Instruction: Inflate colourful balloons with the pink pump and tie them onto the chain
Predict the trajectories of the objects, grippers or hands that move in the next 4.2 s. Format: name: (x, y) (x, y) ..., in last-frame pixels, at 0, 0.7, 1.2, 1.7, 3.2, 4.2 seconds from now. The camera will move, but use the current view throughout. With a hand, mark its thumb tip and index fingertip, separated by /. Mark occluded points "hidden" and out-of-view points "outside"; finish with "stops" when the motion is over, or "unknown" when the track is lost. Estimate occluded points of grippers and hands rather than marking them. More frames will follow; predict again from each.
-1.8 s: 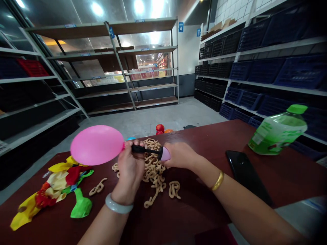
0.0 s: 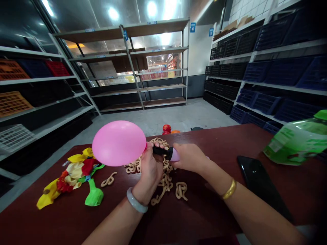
pink balloon: (119, 143) (96, 140) (120, 136) (91, 141) (118, 140) (111, 131)
pink and black hand pump: (174, 154) (176, 153) (173, 155) (180, 151) (172, 158) (189, 146)
left hand: (153, 142)/(154, 145) (131, 137)/(132, 142) (151, 141)/(153, 145) (127, 136)/(129, 140) (150, 142)/(151, 146) (140, 140)/(139, 144)
right hand: (172, 162)/(175, 152) (176, 160)/(180, 152) (172, 162)/(176, 153) (179, 157)/(183, 149) (171, 166)/(174, 157) (186, 149)/(186, 142)

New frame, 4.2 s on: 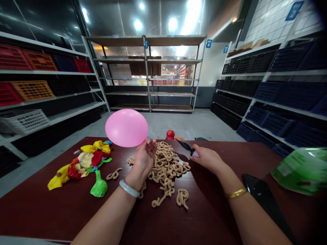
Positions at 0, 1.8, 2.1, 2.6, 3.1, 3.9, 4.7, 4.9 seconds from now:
pink balloon: (127, 128) (143, 116) (139, 119) (133, 121) (155, 122) (166, 126) (170, 121) (153, 119)
pink and black hand pump: (196, 154) (200, 159) stops
tan chain link: hidden hidden (162, 141) (167, 133) (156, 143) stops
left hand: (150, 140)/(149, 144) (146, 136)/(147, 138) (144, 135)/(145, 138) (146, 136)/(147, 139) (159, 142)/(160, 142) (165, 147)/(161, 151) (163, 146)/(159, 148) (158, 140)/(157, 146)

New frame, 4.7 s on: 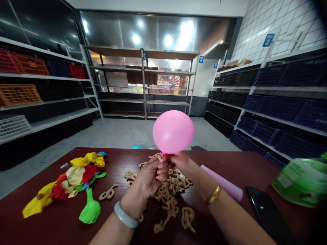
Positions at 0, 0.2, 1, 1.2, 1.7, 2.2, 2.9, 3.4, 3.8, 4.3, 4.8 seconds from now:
pink balloon: (173, 132) (155, 130) (161, 134) (160, 135) (156, 136) (154, 138) (157, 134) (154, 136) (156, 134) (157, 133) (159, 127)
left hand: (167, 159)/(163, 161) (162, 152)/(159, 158) (160, 153)/(163, 153) (159, 155)/(163, 155) (160, 156)/(163, 157) (160, 155)/(163, 155) (158, 154)/(162, 154) (161, 156)/(164, 155) (159, 156)/(163, 156) (158, 155)/(161, 152) (157, 153)/(160, 153)

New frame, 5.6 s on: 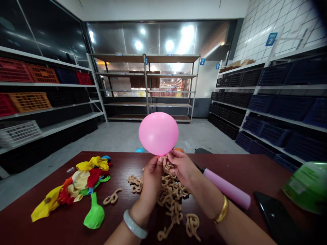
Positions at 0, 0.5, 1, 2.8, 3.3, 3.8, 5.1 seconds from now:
pink balloon: (158, 133) (160, 143) (151, 140) hidden hidden hidden hidden
pink and black hand pump: (214, 178) (214, 178) (214, 178) (214, 178) (214, 178) (214, 178) (185, 178)
light green balloon: (94, 215) (94, 215) (94, 215) (78, 222) (139, 158) (166, 162) (154, 156)
tan chain link: (165, 162) (181, 162) hidden hidden hidden hidden hidden
left hand: (164, 158)/(167, 157) (179, 165)/(175, 177) unknown
right hand: (166, 155)/(167, 157) (177, 150)/(182, 149) (164, 157)/(166, 159) (99, 196)/(96, 201) (149, 154)/(150, 157) unknown

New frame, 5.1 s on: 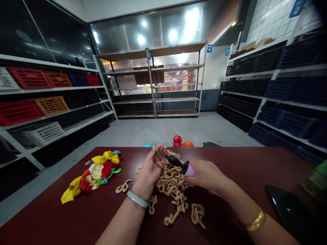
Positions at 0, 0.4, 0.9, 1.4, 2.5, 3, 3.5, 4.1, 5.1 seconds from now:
pink and black hand pump: (190, 170) (190, 170) (189, 170) (188, 171) (188, 171) (188, 171) (181, 167) (186, 166) (187, 167)
light green balloon: (157, 149) (160, 150) (162, 150) (159, 149) (161, 151) (160, 152) (149, 151) (122, 142) (117, 142)
left hand: (156, 147)/(158, 146) (159, 147)/(162, 147) (165, 149)/(167, 148) (165, 149)/(165, 144) (170, 151)/(172, 149) (170, 151)/(172, 148) (158, 147)/(158, 150) (137, 142)/(139, 145) (135, 141)/(135, 144)
right hand: (187, 177)/(190, 170) (188, 177)/(190, 169) (185, 178)/(187, 170) (184, 179)/(183, 169) (185, 180)/(182, 169) (184, 181)/(181, 170) (183, 177)/(185, 164) (190, 173)/(190, 164) (188, 177)/(189, 167)

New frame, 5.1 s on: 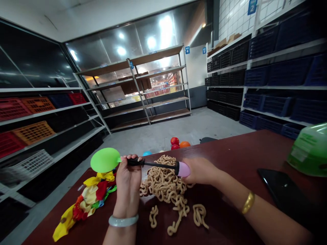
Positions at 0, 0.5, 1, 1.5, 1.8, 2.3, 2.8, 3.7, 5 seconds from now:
light green balloon: (106, 160) (134, 156) (110, 160) (132, 159) (121, 158) (114, 162) (127, 159) (129, 158) (126, 162)
left hand: (125, 155)/(126, 158) (154, 158)/(155, 162) (131, 156)/(131, 159) (154, 159)/(154, 163) (145, 156)/(146, 160) (136, 156)/(138, 160) (151, 158)/(152, 162) (157, 160)/(157, 164) (155, 158)/(155, 163)

